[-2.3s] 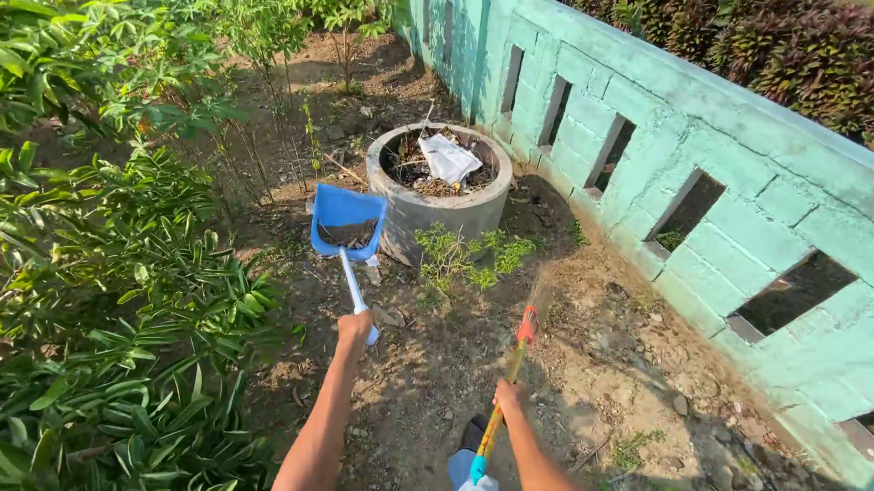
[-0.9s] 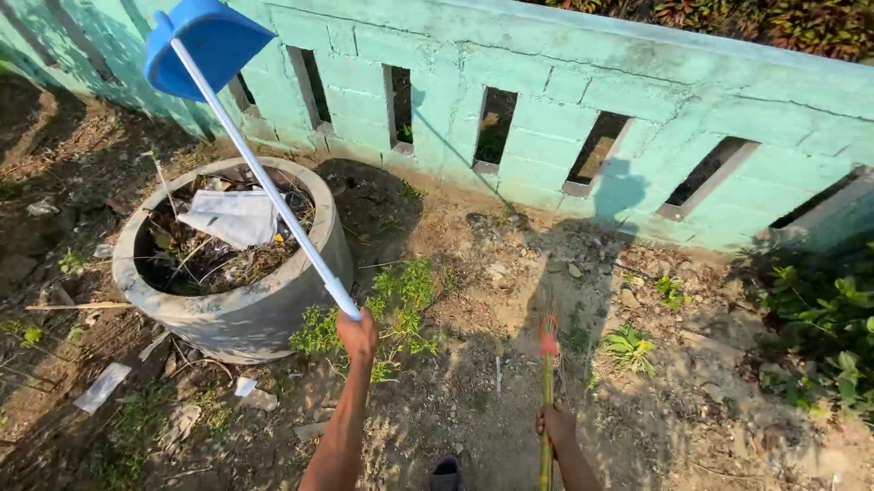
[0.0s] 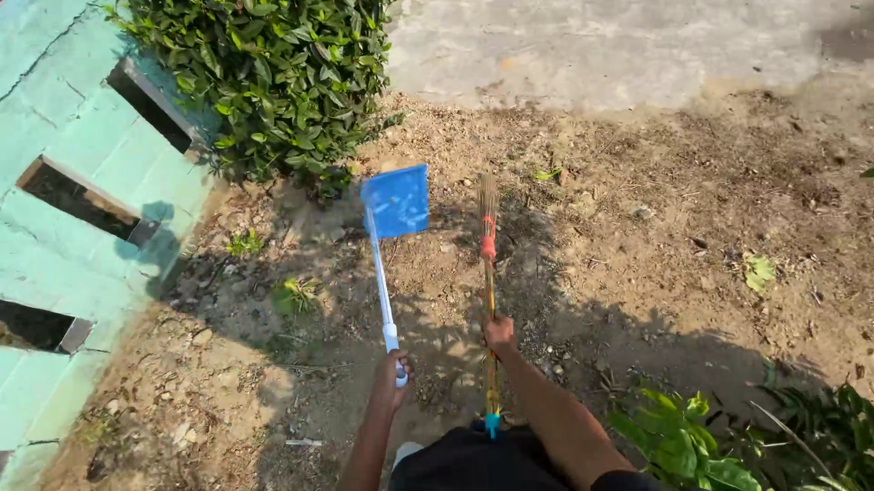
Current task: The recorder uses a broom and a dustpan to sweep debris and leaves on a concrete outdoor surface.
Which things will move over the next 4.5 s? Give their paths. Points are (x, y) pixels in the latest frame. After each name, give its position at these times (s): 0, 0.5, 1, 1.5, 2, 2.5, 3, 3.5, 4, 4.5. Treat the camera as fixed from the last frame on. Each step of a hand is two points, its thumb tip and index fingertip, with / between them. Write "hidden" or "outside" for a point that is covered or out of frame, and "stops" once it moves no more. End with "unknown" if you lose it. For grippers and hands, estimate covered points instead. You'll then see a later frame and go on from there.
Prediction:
blue long-handled dustpan: (391, 211) (465, 116) (504, 73) (642, 55) outside outside outside outside outside outside
stick broom with yellow handle: (489, 286) (551, 255) (561, 171) (657, 134) (764, 100) (833, 44) outside outside outside outside
left hand: (403, 350)/(402, 356) (455, 211)/(449, 216) (485, 137)/(478, 138) (600, 95)/(595, 95) (680, 41)/(674, 42) outside outside outside outside outside
right hand: (492, 315)/(483, 326) (537, 274)/(533, 276) (544, 192)/(537, 198) (642, 154)/(634, 158) (746, 112)/(739, 114) (820, 51)/(814, 55) outside outside outside outside

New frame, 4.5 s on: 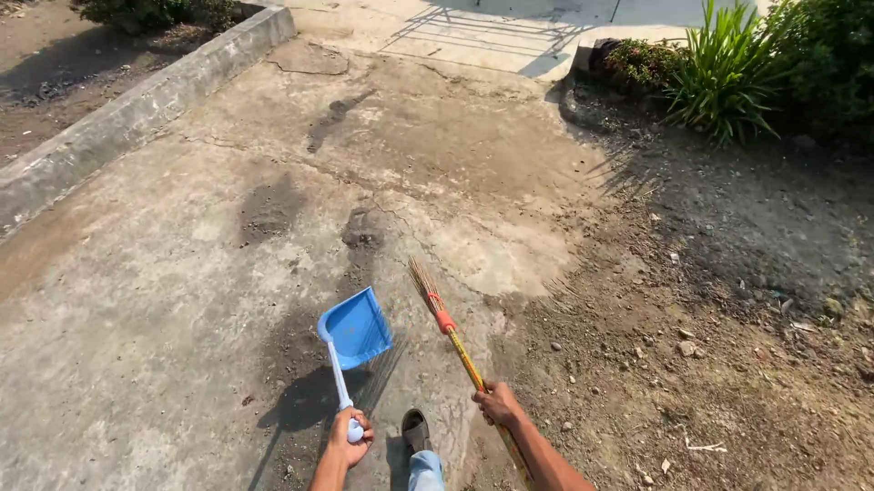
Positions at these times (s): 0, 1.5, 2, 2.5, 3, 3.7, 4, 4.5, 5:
blue long-handled dustpan: (352, 334) (348, 61) (357, 22) outside outside outside outside outside outside
stick broom with yellow handle: (466, 357) (415, 78) (417, 48) outside (390, 6) outside outside outside outside
left hand: (359, 408)/(356, 414) (359, 93)/(357, 94) (365, 43)/(363, 44) (353, 5)/(351, 6) outside outside outside outside outside
right hand: (473, 390)/(477, 394) (416, 87)/(419, 90) (423, 60)/(425, 63) (394, 10)/(395, 11) (397, 19)/(400, 20) outside outside outside outside

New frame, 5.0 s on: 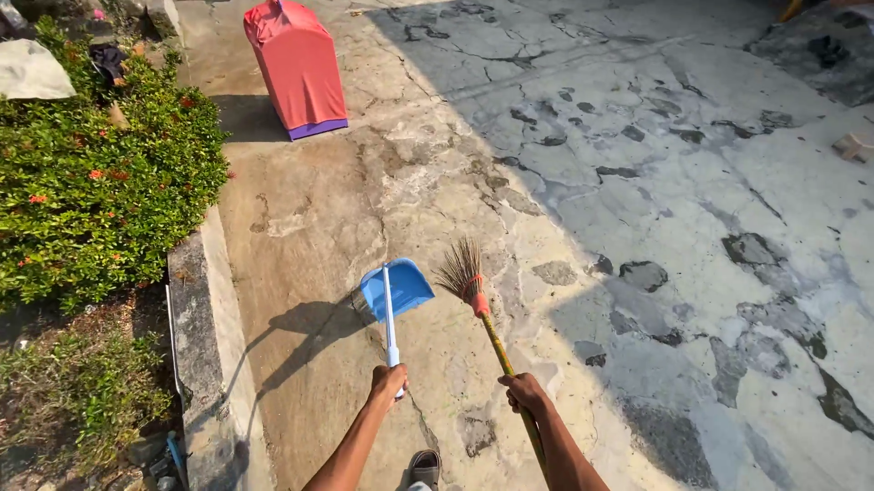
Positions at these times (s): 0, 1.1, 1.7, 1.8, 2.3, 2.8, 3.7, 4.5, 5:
blue long-handled dustpan: (395, 293) (448, 66) (428, 5) (427, 4) outside outside outside outside outside
stick broom with yellow handle: (498, 348) (497, 86) (489, 27) (483, 23) (455, 5) outside outside outside outside
left hand: (406, 366)/(405, 376) (451, 97)/(450, 99) (444, 39)/(444, 42) (439, 31)/(439, 33) (428, 12)/(426, 12) outside outside outside outside
right hand: (499, 377)/(505, 390) (500, 104)/(502, 111) (491, 45)/(492, 50) (487, 40)/(489, 44) (459, 17)/(461, 20) outside outside outside outside

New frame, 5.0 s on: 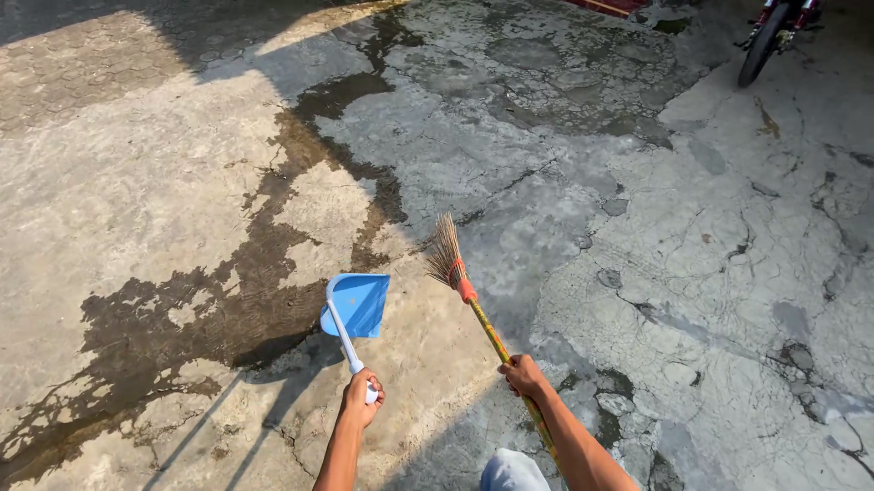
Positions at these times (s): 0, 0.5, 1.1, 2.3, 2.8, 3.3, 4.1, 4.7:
blue long-handled dustpan: (352, 308) (394, 176) (399, 93) (446, 27) (458, 25) (461, 18) (458, 13) (449, 10)
stick broom with yellow handle: (489, 330) (479, 209) (469, 129) (517, 60) (513, 65) (519, 22) (509, 34) (501, 34)
left hand: (374, 371)/(371, 377) (387, 221)/(387, 225) (393, 122)/(392, 125) (439, 34)/(439, 35) (447, 17)/(446, 21) (440, 1)/(444, 10) outside outside
right hand: (498, 367)/(503, 373) (483, 231)/(486, 237) (470, 147)/(471, 151) (513, 68)/(517, 72) (510, 62)/(514, 68) (524, 24)/(524, 29) (516, 35)/(517, 37) (504, 36)/(507, 39)

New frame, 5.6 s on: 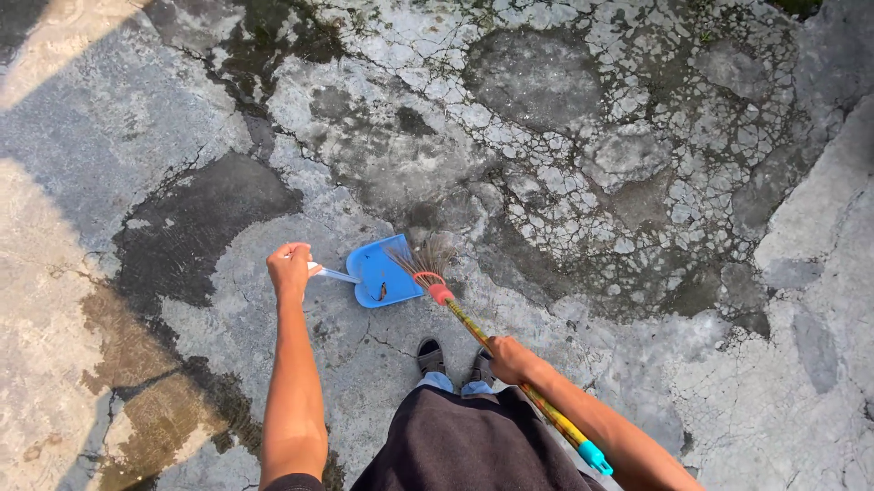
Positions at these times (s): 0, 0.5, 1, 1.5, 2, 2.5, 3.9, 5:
blue long-handled dustpan: (380, 273) (405, 224) (517, 83) outside outside outside outside outside
stick broom with yellow handle: (481, 336) (554, 258) (650, 148) (688, 55) outside outside outside outside
small dry brown leaf: (382, 291) (406, 243) (520, 101) outside outside outside outside outside
left hand: (306, 245)/(308, 246) (324, 173)/(324, 170) (436, 19)/(434, 14) outside outside outside outside outside
right hand: (495, 358)/(498, 354) (563, 298)/(563, 285) (649, 172)/(644, 178) (688, 66)/(683, 68) outside outside outside outside

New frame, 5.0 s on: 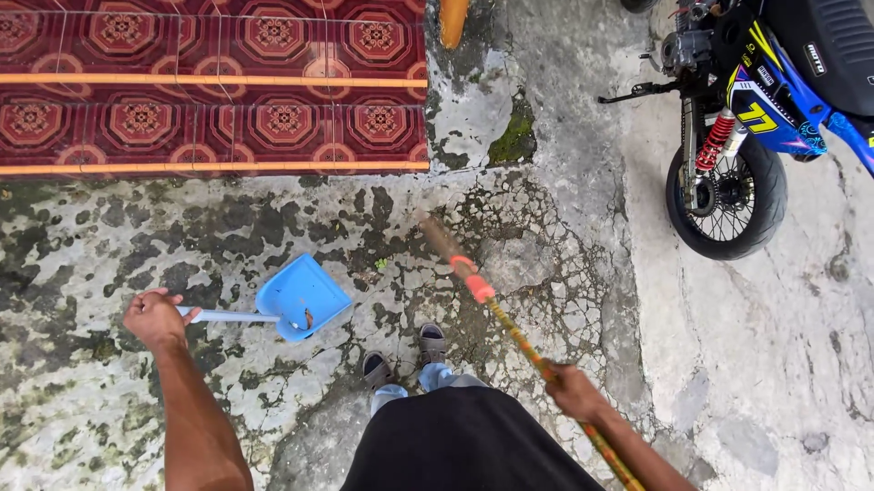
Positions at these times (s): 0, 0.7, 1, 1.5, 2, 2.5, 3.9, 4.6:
blue long-handled dustpan: (299, 300) (297, 301) (292, 303) (282, 308) (284, 311) (294, 310) (258, 320) (192, 354)
stick broom with yellow handle: (519, 338) (484, 321) (500, 298) (437, 353) (417, 312) (498, 341) (387, 407) (383, 354)
small dry brown leaf: (309, 318) (306, 318) (300, 320) (292, 326) (292, 328) (302, 327) (248, 335) (199, 371)
small green leaf scrap: (381, 263) (381, 263) (381, 263) (381, 263) (381, 263) (381, 263) (264, 319) (224, 355)
left hand: (154, 297)/(165, 289) (161, 312)/(171, 319) (185, 299)/(183, 301) (173, 309)/(175, 316) (180, 321)/(184, 325) (189, 304)/(196, 302) (172, 278)/(179, 277) outside
right hand: (549, 391)/(538, 366) (497, 338)/(492, 334) (507, 319)/(503, 299) (458, 367)/(441, 350) (431, 330)/(426, 323) (517, 363)/(506, 348) (391, 430)/(390, 424) (406, 398)/(402, 371)

